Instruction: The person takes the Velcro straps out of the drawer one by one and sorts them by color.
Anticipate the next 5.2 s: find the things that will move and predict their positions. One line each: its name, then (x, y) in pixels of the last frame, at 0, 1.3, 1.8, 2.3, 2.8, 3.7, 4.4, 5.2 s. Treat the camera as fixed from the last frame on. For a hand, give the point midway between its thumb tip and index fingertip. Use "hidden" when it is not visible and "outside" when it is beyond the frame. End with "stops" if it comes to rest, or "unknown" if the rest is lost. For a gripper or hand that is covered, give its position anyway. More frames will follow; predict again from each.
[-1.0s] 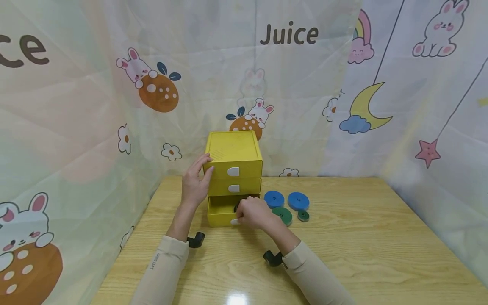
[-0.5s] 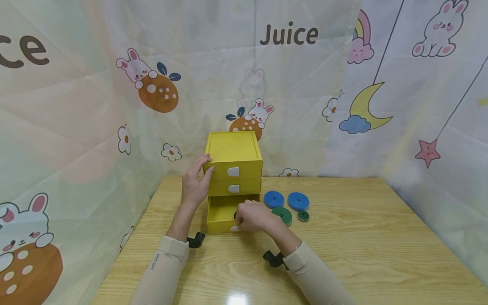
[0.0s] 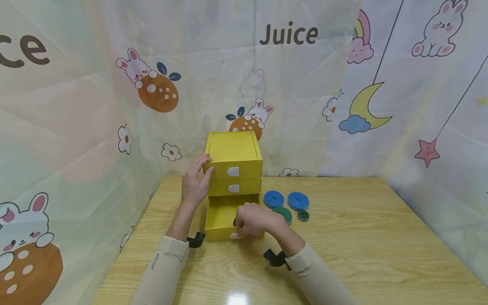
black Velcro strap roll: hidden (248, 215) (248, 214) (245, 212) (244, 212) (248, 209) (263, 202) (289, 201)
right hand: (240, 236) (246, 223) (245, 224) (243, 220) (243, 220) (248, 216) (264, 209) (289, 207)

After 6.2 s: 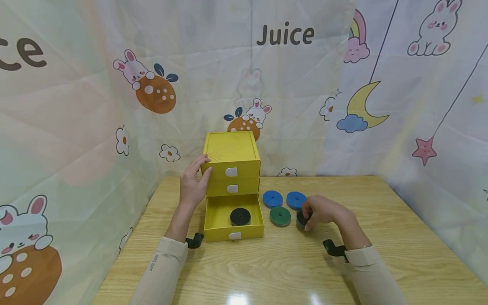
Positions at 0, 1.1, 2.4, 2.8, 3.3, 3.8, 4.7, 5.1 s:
black Velcro strap roll: (305, 217) (307, 229) stops
right hand: (309, 226) (312, 235) (313, 232) (302, 220) (287, 202) (277, 198) (263, 197) (256, 199)

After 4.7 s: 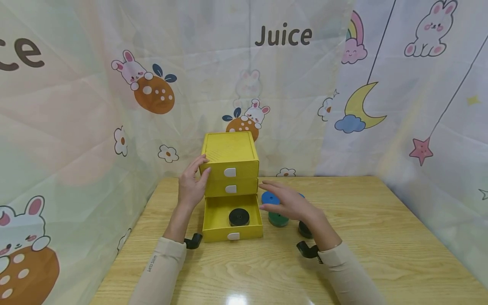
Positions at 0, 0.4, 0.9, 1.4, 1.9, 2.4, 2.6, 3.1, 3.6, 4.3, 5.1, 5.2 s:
right hand: (261, 197) (255, 199) (250, 201) (245, 202) (239, 208) (236, 217) (235, 218) (238, 223) stops

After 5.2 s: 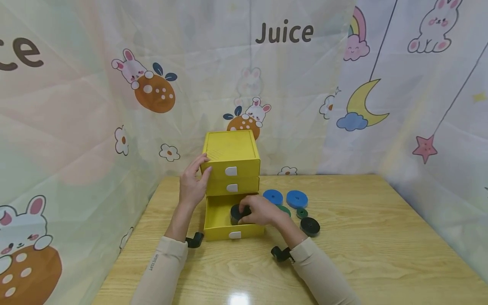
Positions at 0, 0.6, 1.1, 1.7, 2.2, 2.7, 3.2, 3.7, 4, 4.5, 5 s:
black Velcro strap roll: (240, 213) (244, 208) (251, 203) (259, 203) (267, 203) (275, 208) (280, 219) (283, 229) (284, 232) stops
right hand: (241, 220) (245, 215) (252, 210) (261, 211) (269, 211) (276, 215) (285, 228) (289, 237) (290, 239) (290, 241) (285, 234)

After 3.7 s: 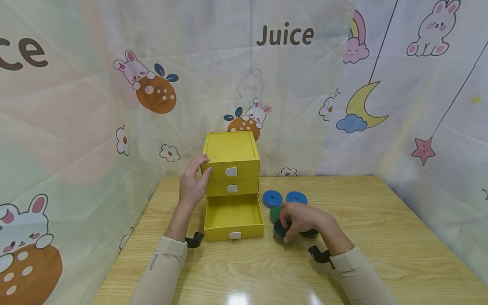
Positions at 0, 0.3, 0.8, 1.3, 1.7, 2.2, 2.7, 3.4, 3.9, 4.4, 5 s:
right hand: (289, 237) (290, 239) (290, 241) (284, 235) (267, 218) (252, 230) (245, 229) (240, 236) (237, 236) (237, 230) (237, 224)

